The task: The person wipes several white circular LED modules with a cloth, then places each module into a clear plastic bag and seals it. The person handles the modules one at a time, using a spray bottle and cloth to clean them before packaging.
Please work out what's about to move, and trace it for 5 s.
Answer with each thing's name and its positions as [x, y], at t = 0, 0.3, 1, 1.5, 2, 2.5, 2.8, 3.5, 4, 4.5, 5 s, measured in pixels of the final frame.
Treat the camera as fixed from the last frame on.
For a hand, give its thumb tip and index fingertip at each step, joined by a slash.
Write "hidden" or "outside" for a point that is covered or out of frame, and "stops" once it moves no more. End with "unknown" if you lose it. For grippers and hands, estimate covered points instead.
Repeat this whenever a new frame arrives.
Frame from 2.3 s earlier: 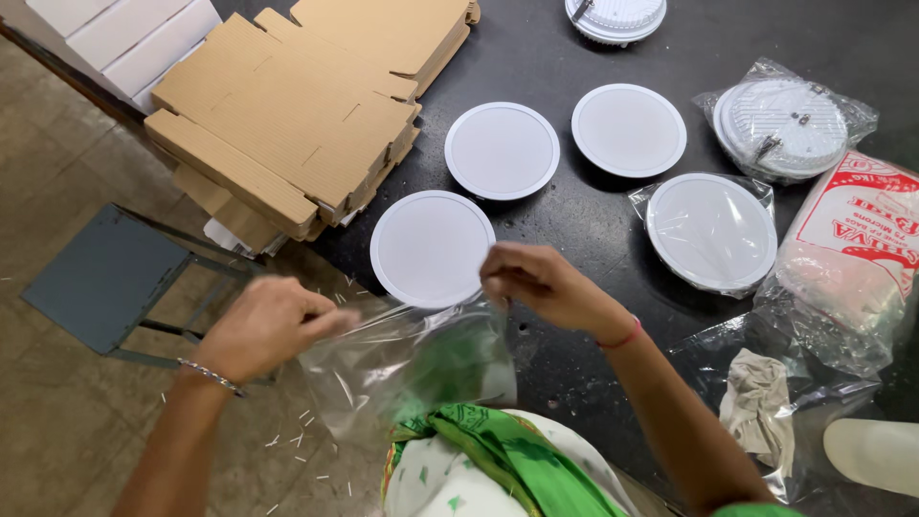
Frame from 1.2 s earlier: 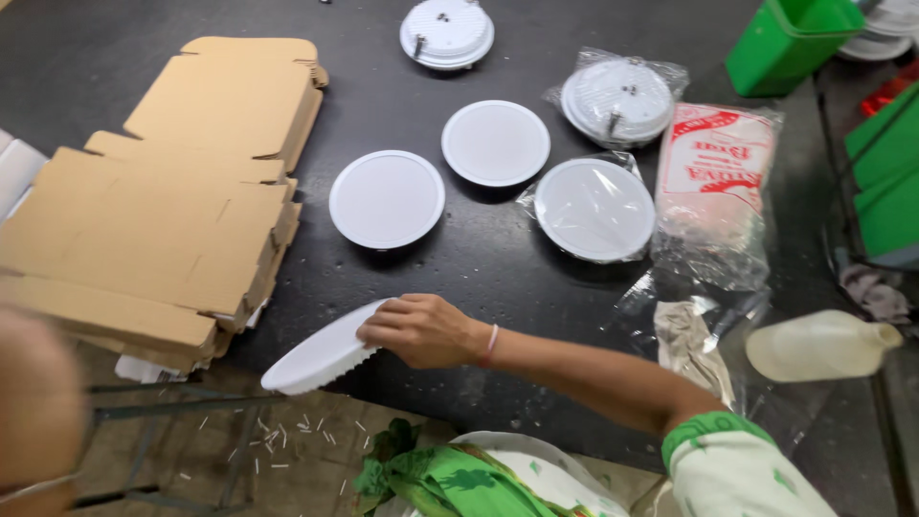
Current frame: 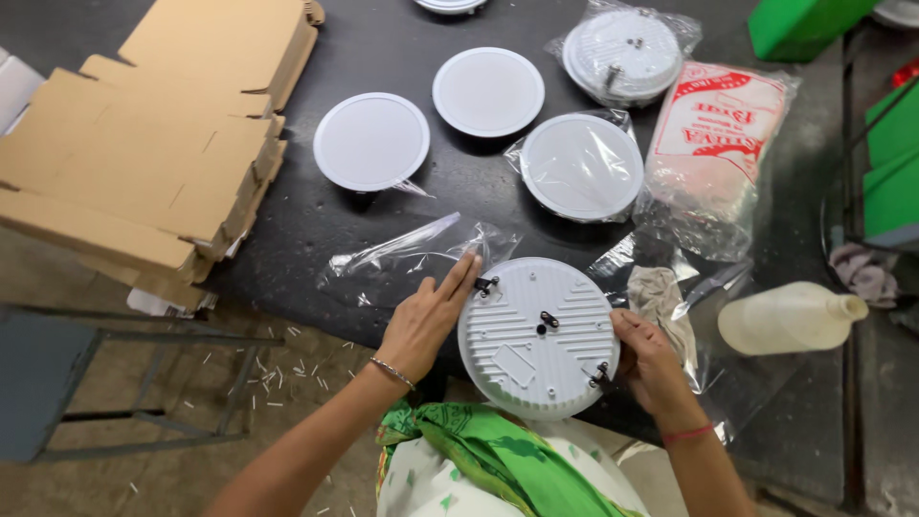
white round LED module: [540, 337] [531, 340] [480, 305] [430, 291] [430, 296] [476, 279] [457, 262] [469, 243] [477, 321] [475, 327] [468, 323]
clear plastic bag: [414, 261] [409, 256] [376, 268] [395, 291] [397, 302] [474, 278] [471, 272] [488, 246] [485, 315] [489, 326] [483, 323]
left hand: [431, 315]/[472, 255] [434, 310]/[465, 258] [436, 347]/[480, 318] [468, 348]/[483, 321] [459, 227]/[455, 225] [591, 290]/[586, 290] [494, 340]/[494, 261] [423, 258]/[415, 224] [458, 264]/[454, 258] [475, 256]/[474, 243] [459, 261]/[463, 249]
right hand: [618, 317]/[598, 323] [608, 310]/[588, 316] [539, 284]/[535, 256] [485, 260]/[489, 248] [485, 274]/[486, 259] [572, 302]/[556, 288] [518, 283]/[534, 254] [610, 221]/[600, 216] [521, 281]/[500, 273] [495, 302]/[487, 286] [507, 306]/[511, 295]

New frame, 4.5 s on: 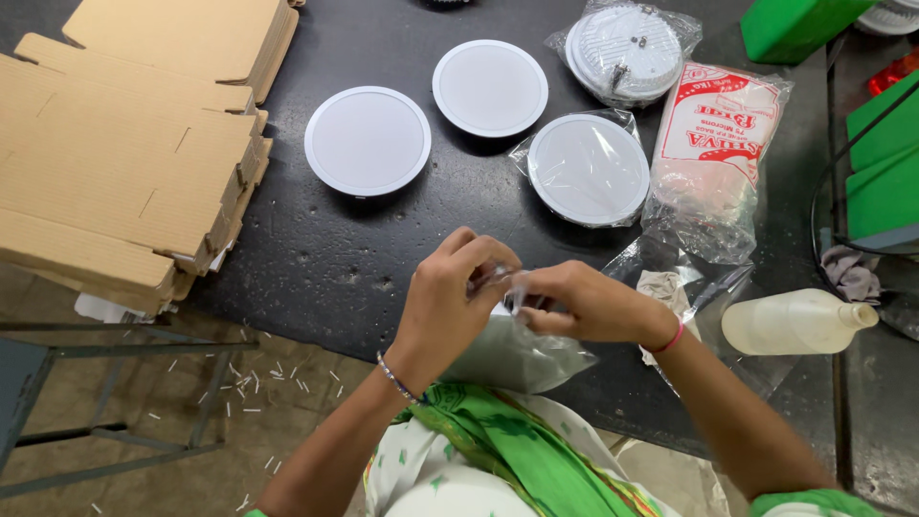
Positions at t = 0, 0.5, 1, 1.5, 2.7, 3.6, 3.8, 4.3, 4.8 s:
white round LED module: [503, 345] [495, 341] [516, 344] [526, 343] [538, 274] [579, 163] stops
clear plastic bag: [511, 340] [507, 337] [521, 341] [528, 339] [538, 271] [579, 159] stops
clear plastic bag: [696, 316] [696, 316] [696, 316] [696, 316] [696, 316] [696, 316] [696, 316] [696, 316] [688, 335]
translucent white plastic bottle: [794, 323] [794, 323] [794, 323] [794, 323] [794, 323] [794, 323] [794, 323] [801, 313] [835, 307]
left hand: [512, 277]/[512, 264] [496, 283]/[500, 271] [512, 299]/[522, 282] [540, 318]/[531, 306] [421, 239]/[394, 185] [520, 301]/[519, 256] [584, 343]/[595, 294] [680, 401]/[701, 383] [650, 381]/[657, 368]
right hand: [525, 320]/[514, 302] [537, 324]/[541, 312] [526, 322]/[512, 305] [522, 307]/[509, 287] [588, 260]/[577, 222] [574, 319]/[580, 300] [699, 378]/[731, 371] [758, 307]/[861, 297] [731, 390]/[721, 395]

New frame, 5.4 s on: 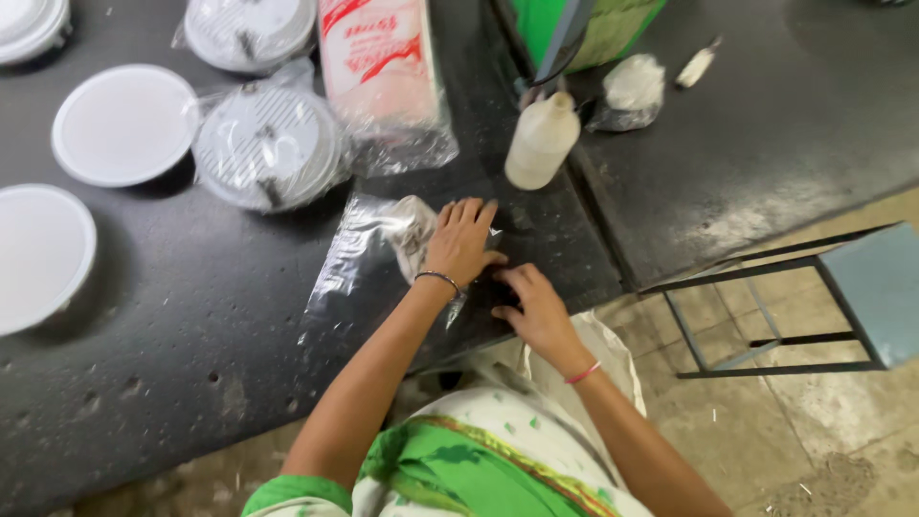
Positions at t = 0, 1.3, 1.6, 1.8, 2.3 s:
clear plastic bag: [402, 273] hidden hidden [190, 325] [152, 368]

